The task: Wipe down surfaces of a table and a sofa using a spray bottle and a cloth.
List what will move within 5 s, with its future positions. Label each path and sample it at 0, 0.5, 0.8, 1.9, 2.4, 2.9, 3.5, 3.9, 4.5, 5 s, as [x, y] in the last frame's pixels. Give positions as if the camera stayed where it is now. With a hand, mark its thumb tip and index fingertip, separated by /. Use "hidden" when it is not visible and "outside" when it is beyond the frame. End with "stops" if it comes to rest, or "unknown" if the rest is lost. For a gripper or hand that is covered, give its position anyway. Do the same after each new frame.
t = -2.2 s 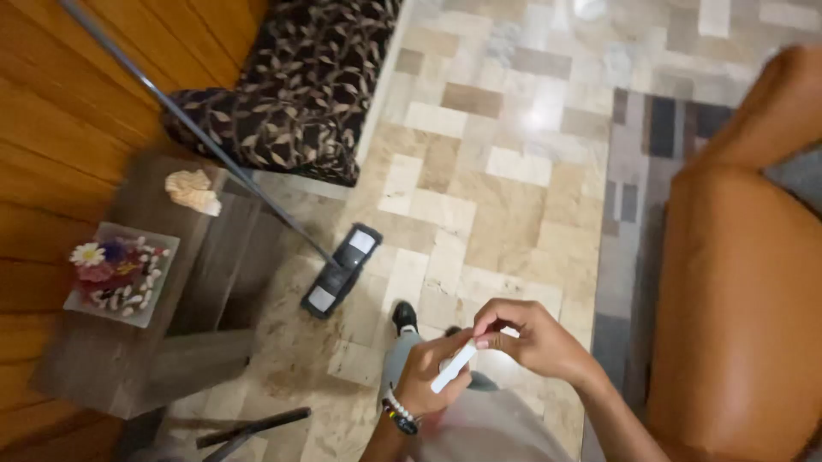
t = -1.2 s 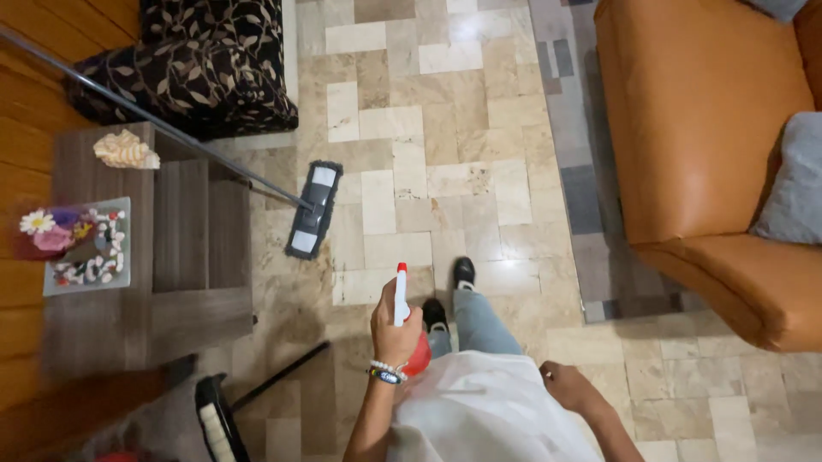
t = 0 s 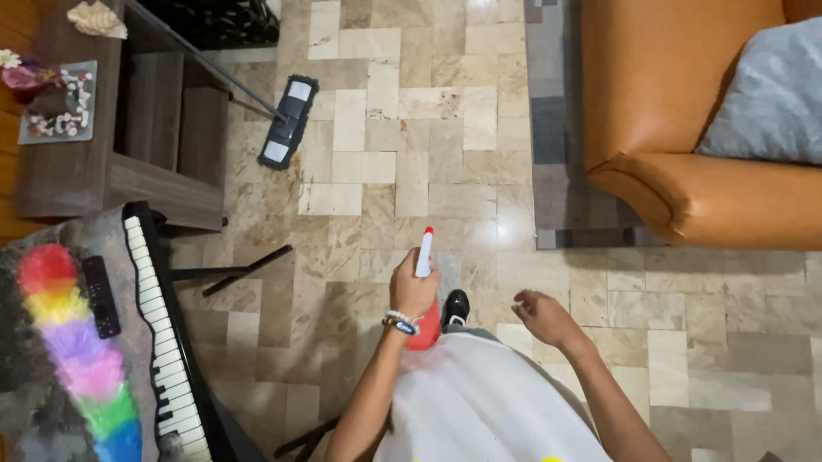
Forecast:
red spray bottle with white trigger head: [423, 295] [434, 321] [409, 347] [359, 461] outside outside outside outside outside outside
left hand: [432, 271]/[431, 264] [447, 299]/[446, 283] [420, 325]/[418, 312] [378, 449]/[384, 429] [335, 441]/[332, 421] outside/[366, 447] outside/[426, 460] outside/[398, 459] outside outside
right hand: [518, 311]/[516, 303] [519, 340]/[520, 330] [511, 364]/[511, 354] outside/[472, 454] outside outside outside outside/[488, 452] outside outside

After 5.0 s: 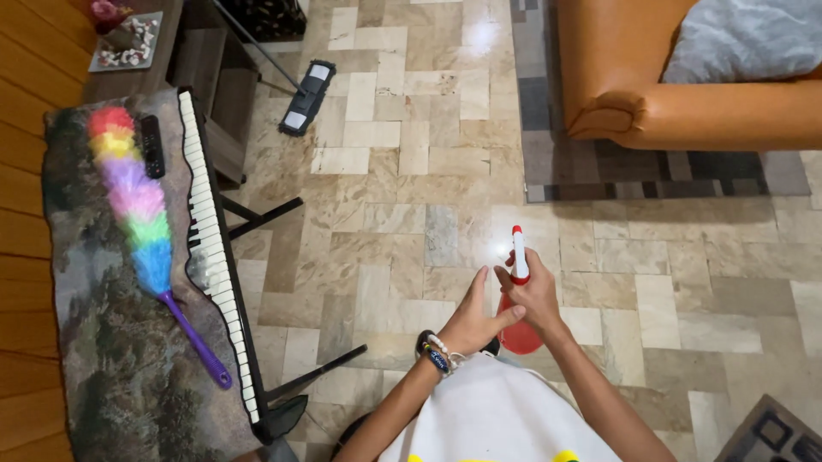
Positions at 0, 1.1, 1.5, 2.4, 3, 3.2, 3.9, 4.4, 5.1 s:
red spray bottle with white trigger head: [520, 298] [513, 298] [509, 302] [508, 313] [511, 307] [513, 308] [522, 309] [507, 303] [509, 305]
left hand: [525, 311]/[485, 267] [507, 310]/[477, 280] [499, 299]/[469, 268] [500, 300]/[469, 269] [501, 303]/[471, 273] [502, 308]/[471, 276] [509, 313]/[478, 278] [500, 306]/[468, 275] [504, 311]/[470, 279]
right hand: [497, 271]/[511, 259] [498, 281]/[503, 249] [490, 289]/[490, 260] [483, 303]/[481, 272] [482, 294]/[492, 272] [484, 290]/[498, 277] [494, 287]/[516, 267] [479, 291]/[491, 271] [481, 293]/[493, 273]

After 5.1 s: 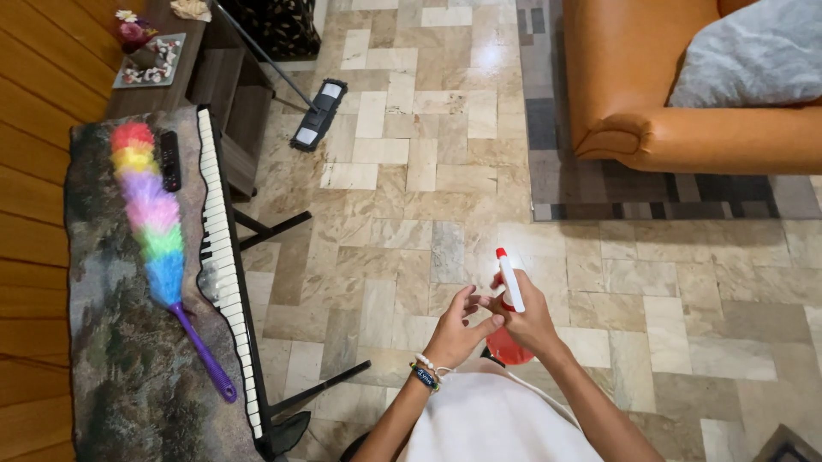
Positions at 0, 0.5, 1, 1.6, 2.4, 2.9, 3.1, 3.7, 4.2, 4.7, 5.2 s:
red spray bottle with white trigger head: [510, 313] [522, 318] [526, 320] [518, 338] [514, 385] [486, 358] [478, 336] [473, 262] [467, 284] [464, 308] [465, 296]
left hand: [505, 319]/[471, 288] [510, 326]/[479, 291] [512, 330]/[481, 292] [506, 330]/[478, 294] [410, 286]/[385, 279] [332, 317]/[318, 326] [327, 331]/[315, 343] [375, 318]/[374, 331] [402, 314]/[399, 322] [408, 315]/[410, 328] [413, 319]/[417, 330]
right hand: [482, 301]/[494, 282] [493, 299]/[515, 278] [494, 301]/[519, 283] [487, 325]/[499, 303] [480, 378]/[483, 353] [455, 369]/[453, 350] [450, 350]/[440, 328] [452, 285]/[441, 271] [446, 302]/[444, 290] [444, 330]/[440, 318] [439, 311]/[430, 289]

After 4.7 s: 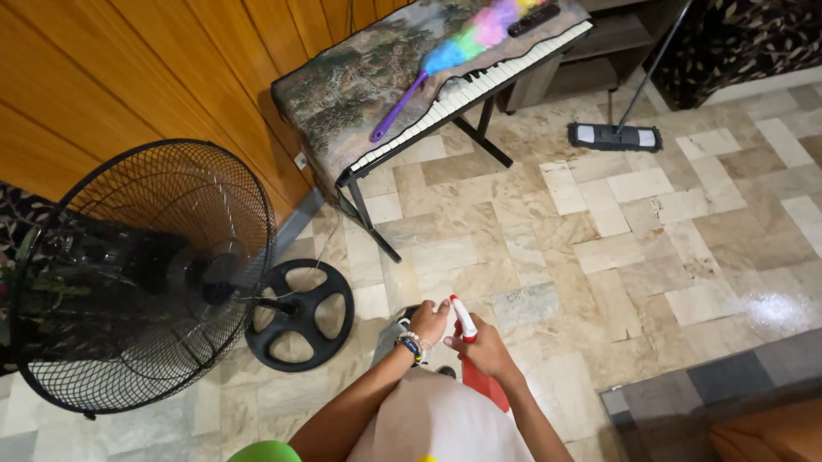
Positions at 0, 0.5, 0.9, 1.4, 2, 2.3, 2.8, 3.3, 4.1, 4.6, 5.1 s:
red spray bottle with white trigger head: [475, 355] [486, 353] [476, 354] [474, 358] [481, 362] [482, 365] [488, 363] [473, 340] [410, 314] [396, 318] [379, 331]
left hand: [446, 301]/[433, 306] [444, 307]/[433, 314] [451, 305]/[441, 311] [458, 311]/[450, 316] [463, 314]/[454, 319] [466, 315]/[456, 319] [469, 318]/[458, 321] [463, 302]/[455, 306] [424, 296]/[418, 304] [417, 289]/[425, 298] [421, 301]/[425, 316]
right hand: [448, 341]/[457, 334] [462, 331]/[479, 316] [453, 330]/[466, 324] [452, 332]/[467, 326] [462, 330]/[483, 328] [465, 333]/[480, 333] [480, 340]/[494, 330] [462, 310]/[481, 309] [408, 284]/[432, 286] [400, 288]/[421, 295] [388, 310]/[409, 309]

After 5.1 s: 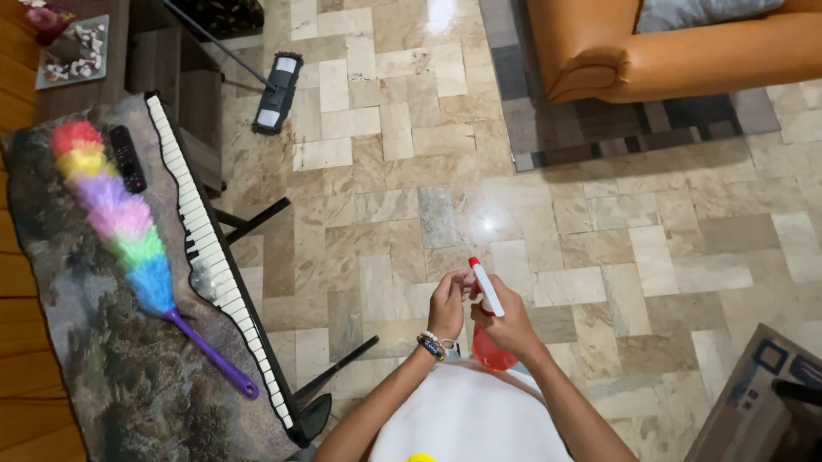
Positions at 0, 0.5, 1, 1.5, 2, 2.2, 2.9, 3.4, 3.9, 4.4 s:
red spray bottle with white trigger head: [493, 321] [507, 310] [534, 313] [586, 347] [584, 355] [579, 353] [581, 406] [547, 414] [505, 415] [510, 452]
left hand: [458, 275]/[472, 274] [465, 270]/[479, 266] [491, 271]/[506, 270] [528, 269]/[538, 272] [543, 260]/[554, 264] [542, 259]/[552, 264] [564, 280]/[569, 287] [496, 268]/[502, 276] [469, 271]/[474, 279] [478, 288]/[482, 295]
right hand: [471, 309]/[471, 287] [482, 305]/[482, 278] [506, 304]/[504, 275] [561, 340]/[556, 309] [566, 352]/[556, 324] [562, 351]/[552, 323] [574, 379]/[585, 368] [542, 384]/[550, 377] [500, 390]/[506, 377] [511, 413]/[531, 417]

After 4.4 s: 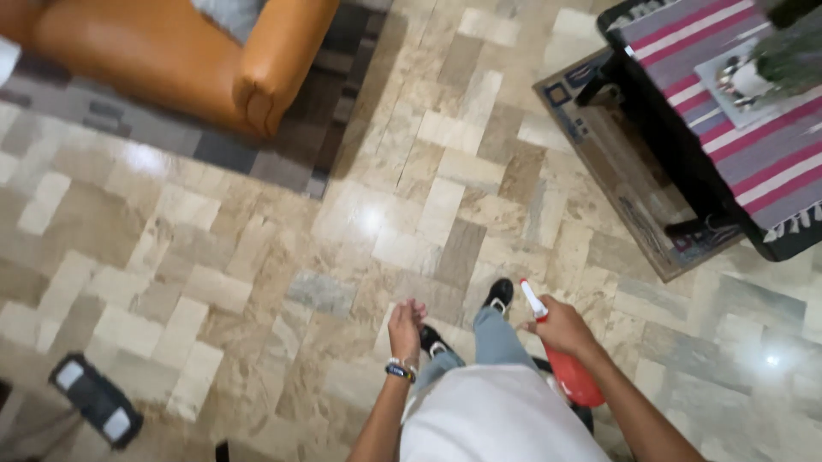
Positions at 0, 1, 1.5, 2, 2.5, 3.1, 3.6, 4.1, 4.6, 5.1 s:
red spray bottle with white trigger head: [557, 344] [553, 281] [559, 263] [564, 249] [555, 253] [549, 273] [547, 283] [560, 266] [600, 227] [632, 216]
left hand: [407, 303]/[415, 300] [522, 279]/[518, 274] [568, 283]/[539, 240] [578, 272]/[545, 226] [573, 268]/[539, 216] [563, 279]/[528, 226] [565, 289]/[517, 232] [588, 277]/[533, 220] [626, 233]/[558, 190] [604, 162]/[606, 161]
right hand: [526, 328]/[535, 308] [532, 282]/[544, 264] [540, 263]/[547, 251] [548, 247]/[549, 239] [542, 246]/[542, 224] [531, 255]/[535, 243] [521, 263]/[533, 246] [534, 249]/[544, 229] [577, 214]/[581, 191] [607, 207]/[610, 179]

